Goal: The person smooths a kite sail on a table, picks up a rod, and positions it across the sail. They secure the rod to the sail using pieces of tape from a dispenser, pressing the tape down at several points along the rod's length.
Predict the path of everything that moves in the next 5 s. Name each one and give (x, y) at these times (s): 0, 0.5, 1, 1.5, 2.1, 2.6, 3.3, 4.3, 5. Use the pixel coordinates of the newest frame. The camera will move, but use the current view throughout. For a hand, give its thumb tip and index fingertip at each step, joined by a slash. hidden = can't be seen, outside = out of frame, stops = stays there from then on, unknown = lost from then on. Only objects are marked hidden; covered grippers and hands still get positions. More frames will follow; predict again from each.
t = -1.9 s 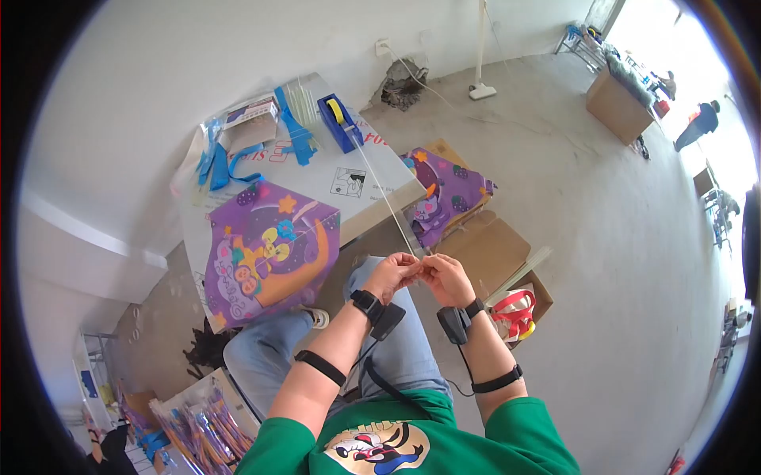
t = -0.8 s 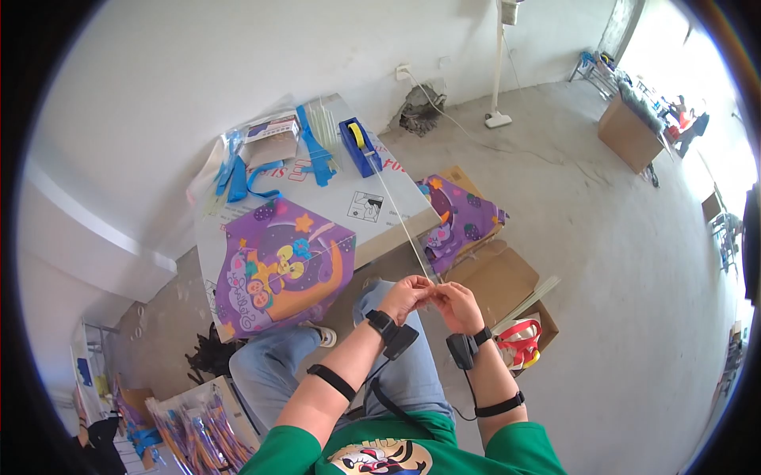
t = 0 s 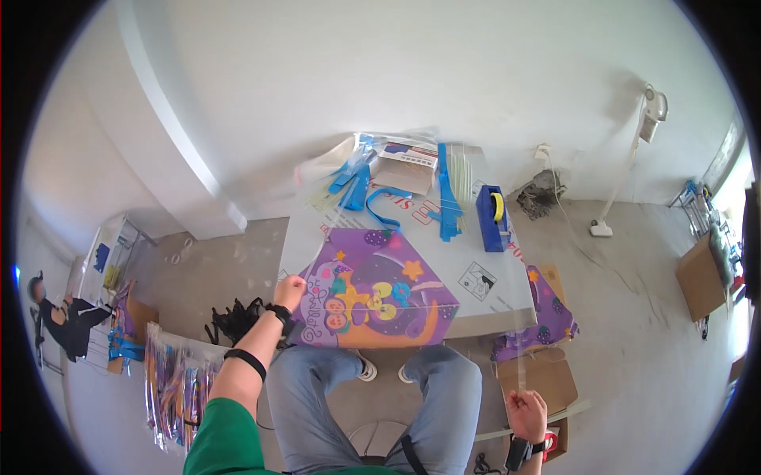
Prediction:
clear tape strip: (520, 321) (513, 315) (514, 319) (516, 320) (525, 322) (519, 331) (513, 335) (374, 357) (389, 313)
thin pale kite rod: (323, 243) (322, 212) (312, 221) (322, 213) (316, 223) stops
left hand: (304, 285)/(303, 285) (285, 251)/(285, 252) (272, 259)/(273, 260) (288, 230)/(289, 230) (442, 267)/(444, 268) (498, 242)/(496, 249) (485, 243)/(483, 240) (260, 335)/(260, 332) (299, 307)/(298, 306)
right hand: (527, 393)/(526, 396) (525, 396)/(522, 396) (525, 395)/(523, 394) (528, 395)/(527, 396) (538, 397)/(537, 398) (537, 406)/(537, 408) (533, 424)/(532, 425) (502, 363)/(503, 362) (491, 299)/(491, 298)

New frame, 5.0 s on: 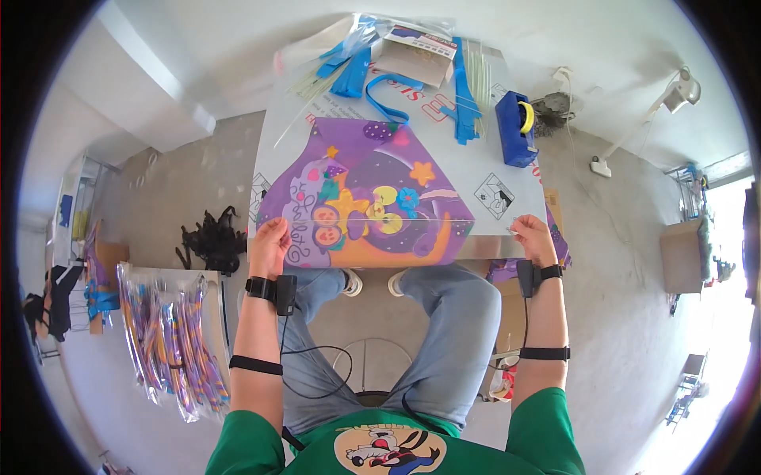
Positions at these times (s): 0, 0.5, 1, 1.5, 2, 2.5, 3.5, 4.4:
right hand: (515, 223)/(515, 222) (505, 218)/(508, 211) (500, 220)/(502, 213) (498, 219)/(500, 212) stops

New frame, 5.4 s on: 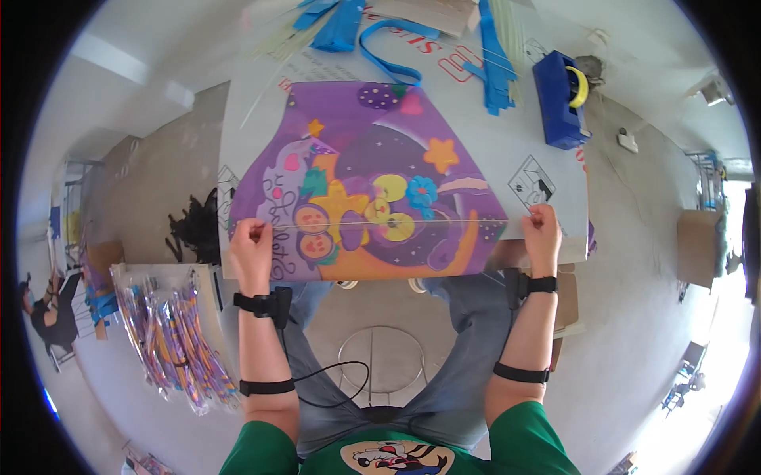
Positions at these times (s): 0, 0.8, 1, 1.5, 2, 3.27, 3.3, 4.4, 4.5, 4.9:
purple cartoon kite sail: (366, 191) (366, 191) (366, 191) (366, 191) (366, 191) (366, 191) (366, 191) (417, 247) (447, 275) (524, 343)
clear tape strip: (398, 222) (390, 222) (389, 223) (401, 222) (403, 222) (415, 218) (416, 218) (615, 372) (627, 443) outside
thin kite spine rod: (383, 222) (383, 222) (383, 222) (383, 222) (383, 222) (383, 222) (383, 222) hidden hidden (535, 353)
left hand: (266, 226)/(259, 224) (264, 226)/(256, 227) (256, 227)/(252, 225) (321, 248)/(306, 216) (324, 251)/(306, 217) (475, 256)/(476, 212) (475, 256)/(476, 211) (531, 261)/(565, 266) (535, 275)/(562, 285) (563, 357)/(568, 345)
right hand: (525, 219)/(532, 210) (525, 218)/(531, 210) (525, 218)/(532, 210) (525, 218)/(531, 210) (525, 219)/(531, 211) (524, 219)/(531, 212) (524, 218)/(531, 212) (644, 360)/(669, 348) (663, 422)/(688, 414) unknown

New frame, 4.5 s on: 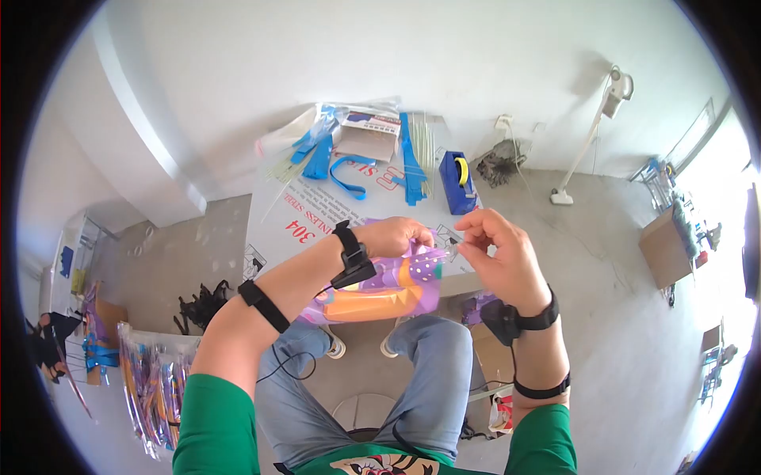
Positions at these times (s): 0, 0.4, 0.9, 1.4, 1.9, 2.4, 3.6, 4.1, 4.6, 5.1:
purple cartoon kite sail: (380, 283) (428, 301) (397, 235) (334, 190) (325, 211) (326, 221) (326, 234) stops
clear tape strip: (434, 253) (440, 290) (396, 182) (359, 214) (332, 238) (332, 244) (338, 256) stops
thin kite spine rod: hidden (424, 288) (379, 208) (348, 213) (329, 217) (332, 229) (338, 236) stops
left hand: (406, 248)/(425, 252) (397, 245)/(398, 241) (374, 119)/(378, 114) (277, 211)/(290, 201) (297, 271)/(302, 265) (352, 294)/(350, 274) (333, 298)/(340, 291) (338, 300)/(341, 292) (344, 298)/(342, 294) (344, 297)/(341, 293)
right hand: (465, 247)/(465, 229) (525, 222)/(527, 199) (505, 125)/(505, 115) (457, 269)/(449, 251) (369, 317)/(363, 302) (359, 330)/(352, 315) (357, 305)/(356, 298) (357, 297)/(354, 293) stops

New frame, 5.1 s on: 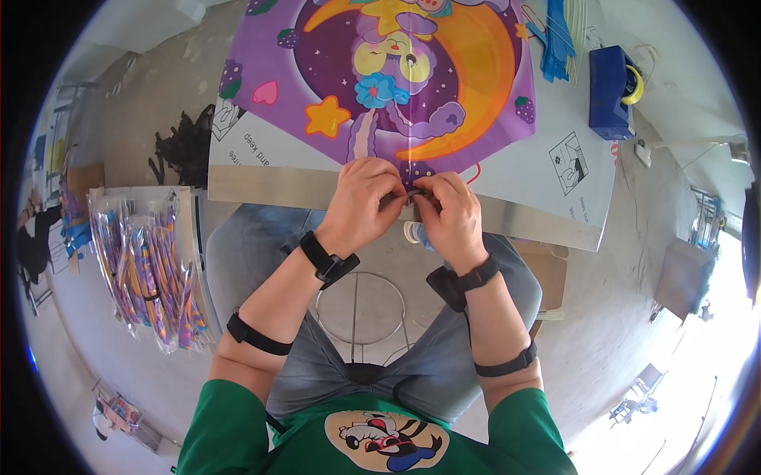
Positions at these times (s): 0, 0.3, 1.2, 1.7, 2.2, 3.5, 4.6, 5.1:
left hand: (397, 201)/(396, 194) (394, 200)/(396, 193) (384, 211)/(406, 207) (383, 213)/(405, 209) (378, 208)/(407, 201) (382, 214)/(402, 194) (382, 219)/(398, 204) (398, 226)/(415, 188)
right hand: (421, 200)/(422, 188) (422, 197)/(425, 193) (420, 196)/(423, 192) (416, 193)/(424, 191) (420, 193)/(431, 188) (428, 234)/(416, 202) (431, 237)/(415, 210) (428, 232)/(418, 209)

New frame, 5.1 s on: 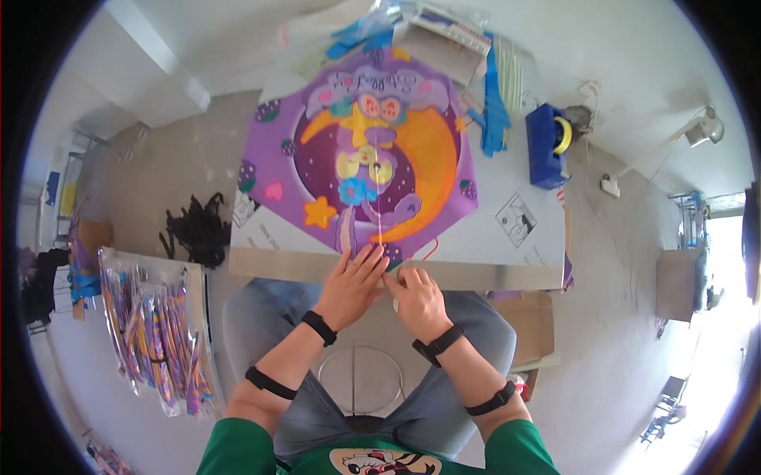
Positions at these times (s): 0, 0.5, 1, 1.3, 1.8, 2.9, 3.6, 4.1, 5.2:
purple cartoon kite sail: (363, 160) (361, 185) (393, 364) outside (371, 276) (395, 207) (389, 203) (436, 199) (453, 218)
thin kite spine rod: (377, 172) (367, 199) (324, 290) outside (318, 241) (349, 208) (348, 204) (355, 203) (355, 203)
thin pale kite rod: hidden hidden hidden hidden hidden (447, 92) (447, 92) (456, 94) (473, 188)
left hand: (378, 291)/(387, 261) (358, 299)/(375, 282) (279, 368)/(288, 350) unknown
right hand: (401, 293)/(391, 276) (412, 304)/(415, 270) (435, 314)/(446, 291) (528, 338)/(529, 328) (543, 265)/(543, 255) (538, 207)/(544, 192) (488, 182)/(488, 176) (510, 183)/(510, 178) (550, 224)/(548, 222)

